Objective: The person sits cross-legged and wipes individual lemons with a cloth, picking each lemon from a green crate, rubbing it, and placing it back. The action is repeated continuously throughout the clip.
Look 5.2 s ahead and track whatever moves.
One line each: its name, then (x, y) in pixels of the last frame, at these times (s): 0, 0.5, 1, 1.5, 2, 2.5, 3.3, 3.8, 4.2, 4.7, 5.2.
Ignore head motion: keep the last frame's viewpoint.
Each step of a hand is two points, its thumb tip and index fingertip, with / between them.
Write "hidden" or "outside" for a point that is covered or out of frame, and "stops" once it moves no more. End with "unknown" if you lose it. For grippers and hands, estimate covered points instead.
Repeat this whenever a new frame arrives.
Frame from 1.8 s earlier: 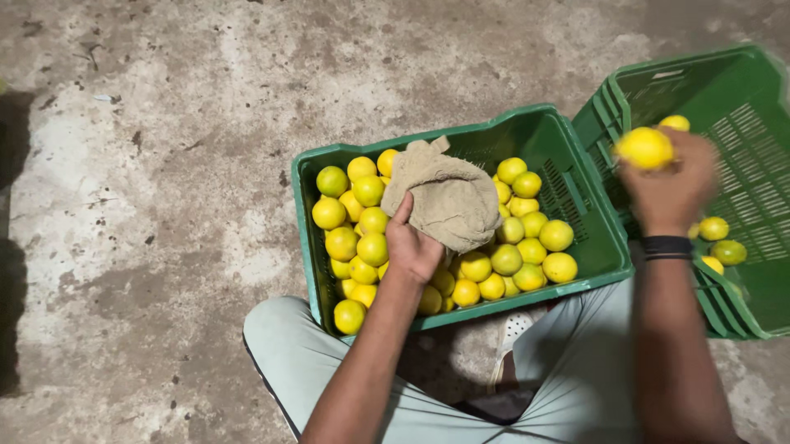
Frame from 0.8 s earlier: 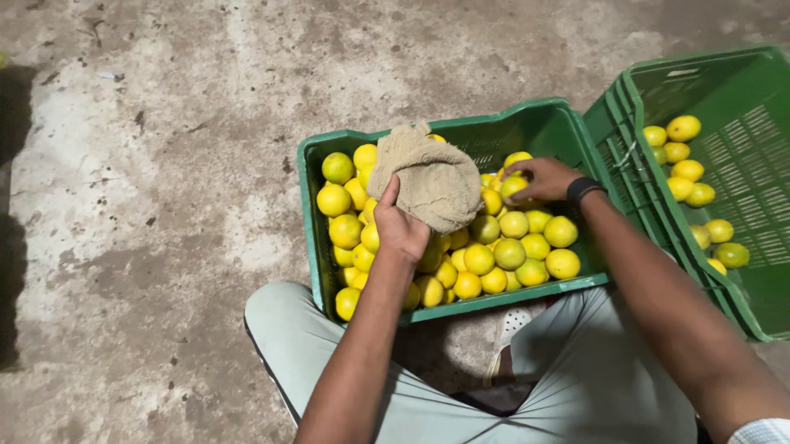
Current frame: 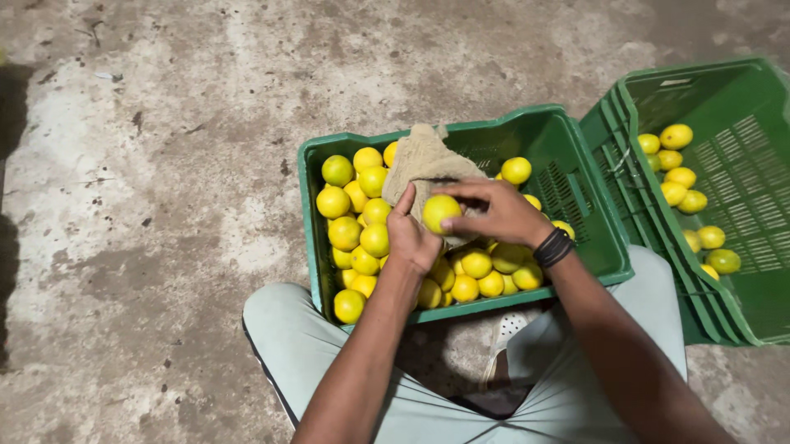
beige cloth: (428, 170) (430, 171) (422, 164) (420, 167) (422, 167) (426, 168) (427, 180) (425, 180) (433, 186) (430, 186) (429, 178)
greenish-yellow lemon: (441, 213) (440, 211) (439, 196) (440, 189) (443, 185) (445, 187) (445, 214) (437, 220) (458, 202) (461, 197) (451, 208)
left hand: (412, 184)/(437, 171) (406, 182)/(433, 171) (401, 175)/(428, 160) (402, 180)/(428, 163) (407, 179)/(436, 162) (408, 181)/(434, 164) (410, 190)/(433, 176) (420, 186)/(438, 187) (414, 191)/(436, 175) stops
right hand: (451, 222)/(443, 189) (441, 220)/(443, 182) (443, 199)/(450, 167) (446, 193)/(453, 159) (450, 200)/(453, 166) (447, 204)/(453, 165) (440, 234)/(438, 193) (431, 236)/(438, 199) (448, 217)/(464, 180) (451, 218)/(465, 180) (447, 226)/(447, 184)

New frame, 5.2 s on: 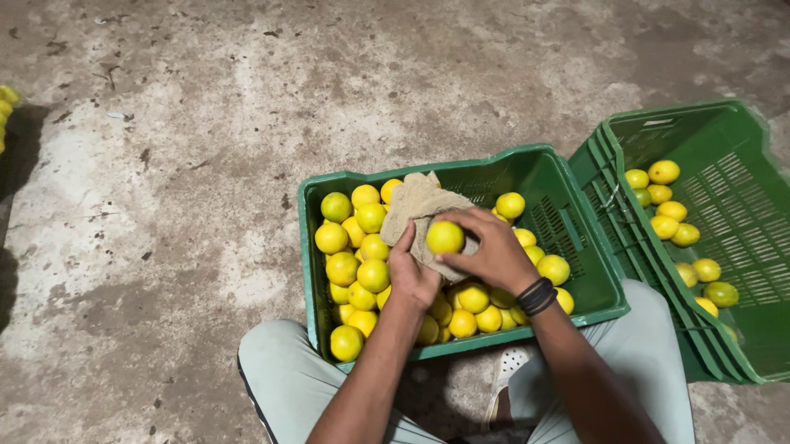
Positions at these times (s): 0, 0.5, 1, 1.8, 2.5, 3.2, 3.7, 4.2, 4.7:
beige cloth: (422, 208) (432, 213) (431, 217) (428, 207) (423, 200) (428, 198) (435, 215) stops
greenish-yellow lemon: (444, 238) (455, 240) (458, 224) (441, 242) (451, 207) (440, 236) (464, 223) (456, 236) (462, 233)
left hand: (410, 219)/(428, 207) (422, 223)/(443, 213) (423, 221)/(441, 210) (414, 215)/(441, 207) (399, 204)/(432, 190) (401, 207)/(433, 196) (415, 215)/(446, 206) (412, 217)/(441, 209) (418, 219)/(446, 212)
right hand: (441, 256)/(440, 215) (440, 256)/(444, 217) (446, 244)/(453, 203) (438, 258)/(439, 220) (438, 228)/(452, 190) (436, 254)/(440, 215) (448, 243)/(460, 208) (448, 254)/(457, 216) (452, 252)/(454, 213)

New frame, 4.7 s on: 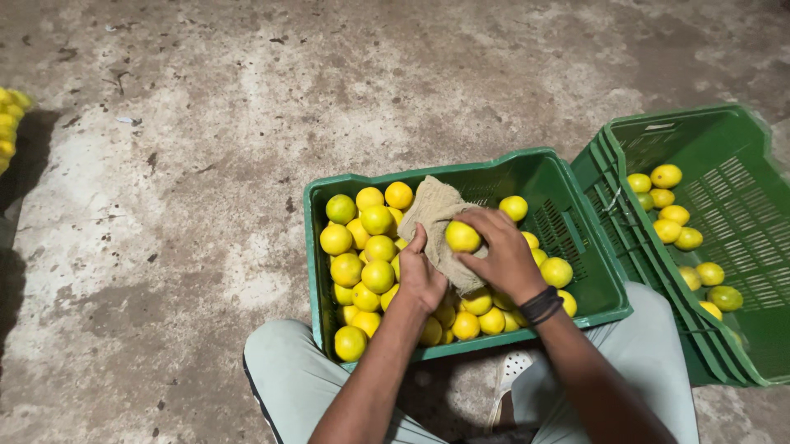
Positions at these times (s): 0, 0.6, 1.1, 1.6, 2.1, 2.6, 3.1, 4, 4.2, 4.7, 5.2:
beige cloth: (437, 222) (437, 218) (436, 219) (444, 228) (452, 228) (447, 226) (445, 229) (461, 244) (442, 231) (423, 220) (419, 213)
greenish-yellow lemon: (463, 236) (465, 235) (463, 237) (489, 245) (471, 263) (467, 253) (467, 257) (590, 214) (697, 212) (656, 202) (656, 202)
left hand: (419, 222)/(447, 215) (419, 222)/(450, 214) (417, 223)/(442, 214) (423, 225)/(451, 217) (426, 235)/(457, 234) (423, 232)/(449, 226) (422, 232)/(450, 226) (420, 227)/(452, 220) (403, 218)/(432, 207) (398, 208)/(412, 196) (381, 206)/(405, 191)
right hand: (453, 255)/(455, 216) (447, 257)/(452, 221) (447, 263)/(446, 221) (478, 268)/(478, 233) (464, 288)/(458, 249) (455, 279)/(450, 241) (450, 280)/(451, 240) (563, 232)/(591, 208) (683, 217)/(707, 211) (497, 227)/(499, 212) (460, 247)/(458, 223)

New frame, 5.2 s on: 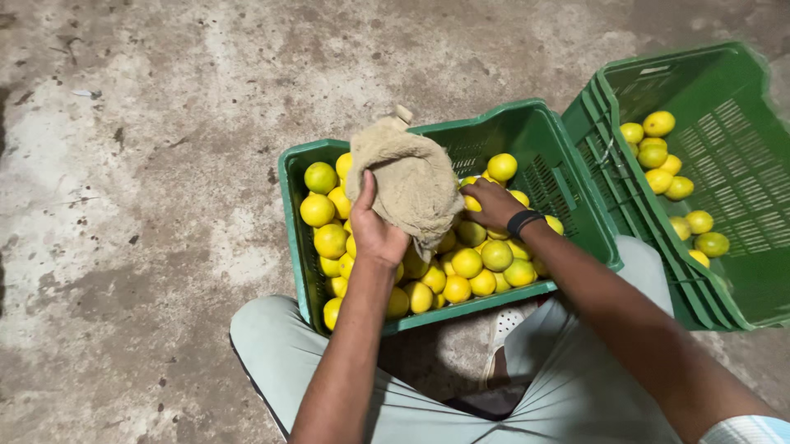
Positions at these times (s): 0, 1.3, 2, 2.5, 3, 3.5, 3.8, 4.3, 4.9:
deep yellow lemon: (473, 201) (435, 185) (427, 211) (424, 205) (427, 199) (438, 184) (433, 206) (424, 215) (425, 227)
left hand: (367, 174)/(391, 157) (397, 181)/(422, 166) (393, 197)/(415, 181) (390, 196)/(411, 178) (393, 192)/(415, 174) (401, 188)/(424, 170) (400, 188)/(428, 174) (393, 186)/(416, 173) (393, 188)/(427, 185)
right hand: (452, 211)/(449, 186) (434, 199)/(443, 164) (425, 228)/(430, 191) (427, 224)/(437, 185) (427, 215)/(430, 175) (437, 206)/(443, 169) (436, 208)/(441, 188) (421, 225)/(427, 187) (426, 248)/(427, 206)

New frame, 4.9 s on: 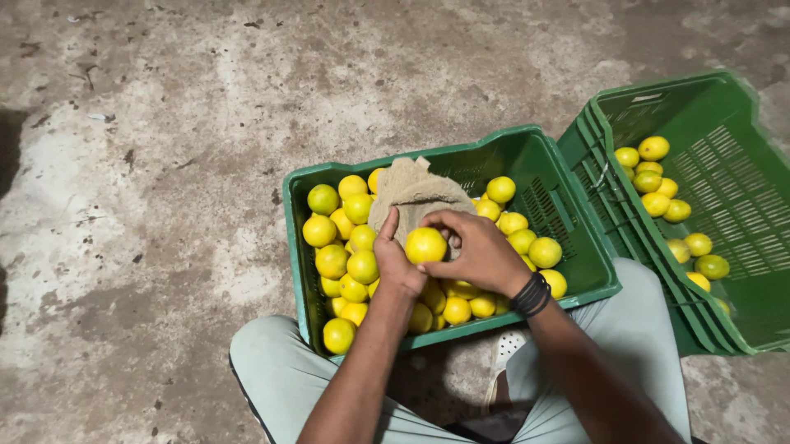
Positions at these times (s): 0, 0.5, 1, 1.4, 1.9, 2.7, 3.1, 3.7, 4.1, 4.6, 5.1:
beige cloth: (417, 201) (419, 201) (416, 198) (419, 198) (420, 200) (434, 190) (433, 194) (431, 204) (431, 200) (423, 203) (420, 208)
deep yellow lemon: (425, 247) (428, 234) (436, 220) (434, 220) (438, 212) (440, 228) (444, 234) (452, 213) (450, 227) (450, 207) (445, 208)
left hand: (394, 207)/(427, 205) (395, 210)/(417, 199) (399, 203)/(421, 190) (398, 205)/(425, 195) (404, 210)/(428, 198) (410, 198)/(445, 195) (410, 203)/(440, 193) (412, 206)/(443, 195) (407, 205)/(437, 194) (402, 205)/(431, 190) (399, 204)/(430, 190)
right hand: (426, 267)/(427, 225) (424, 255)/(427, 215) (430, 244)/(431, 201) (427, 243)/(425, 197) (426, 232)/(432, 187) (433, 256)/(433, 207) (444, 257)/(438, 216) (440, 242)/(447, 194) (442, 251)/(439, 205) (446, 228)/(447, 183) (440, 231)/(439, 189)

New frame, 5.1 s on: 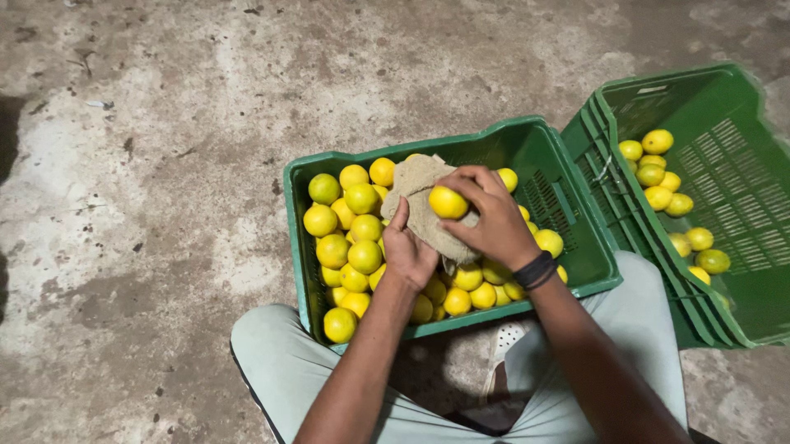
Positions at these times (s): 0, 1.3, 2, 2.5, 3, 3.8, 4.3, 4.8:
beige cloth: (422, 201) (416, 197) (413, 182) (411, 185) (413, 200) stops
deep yellow lemon: (448, 201) (439, 199) (426, 212) (427, 215) (433, 226) (749, 206) (634, 157) (634, 157)
left hand: (401, 197)/(433, 182) (406, 193)/(429, 185) (399, 189)/(423, 182) (397, 194)/(419, 183) (405, 202)/(426, 198) (382, 190)/(403, 175) stops
right hand: (442, 224)/(442, 182) (431, 220)/(439, 177) (428, 235)/(421, 194) (423, 234)/(421, 197) (423, 245)/(427, 206) (765, 186)/(754, 187) (469, 231)/(473, 187) (466, 259)/(465, 235)

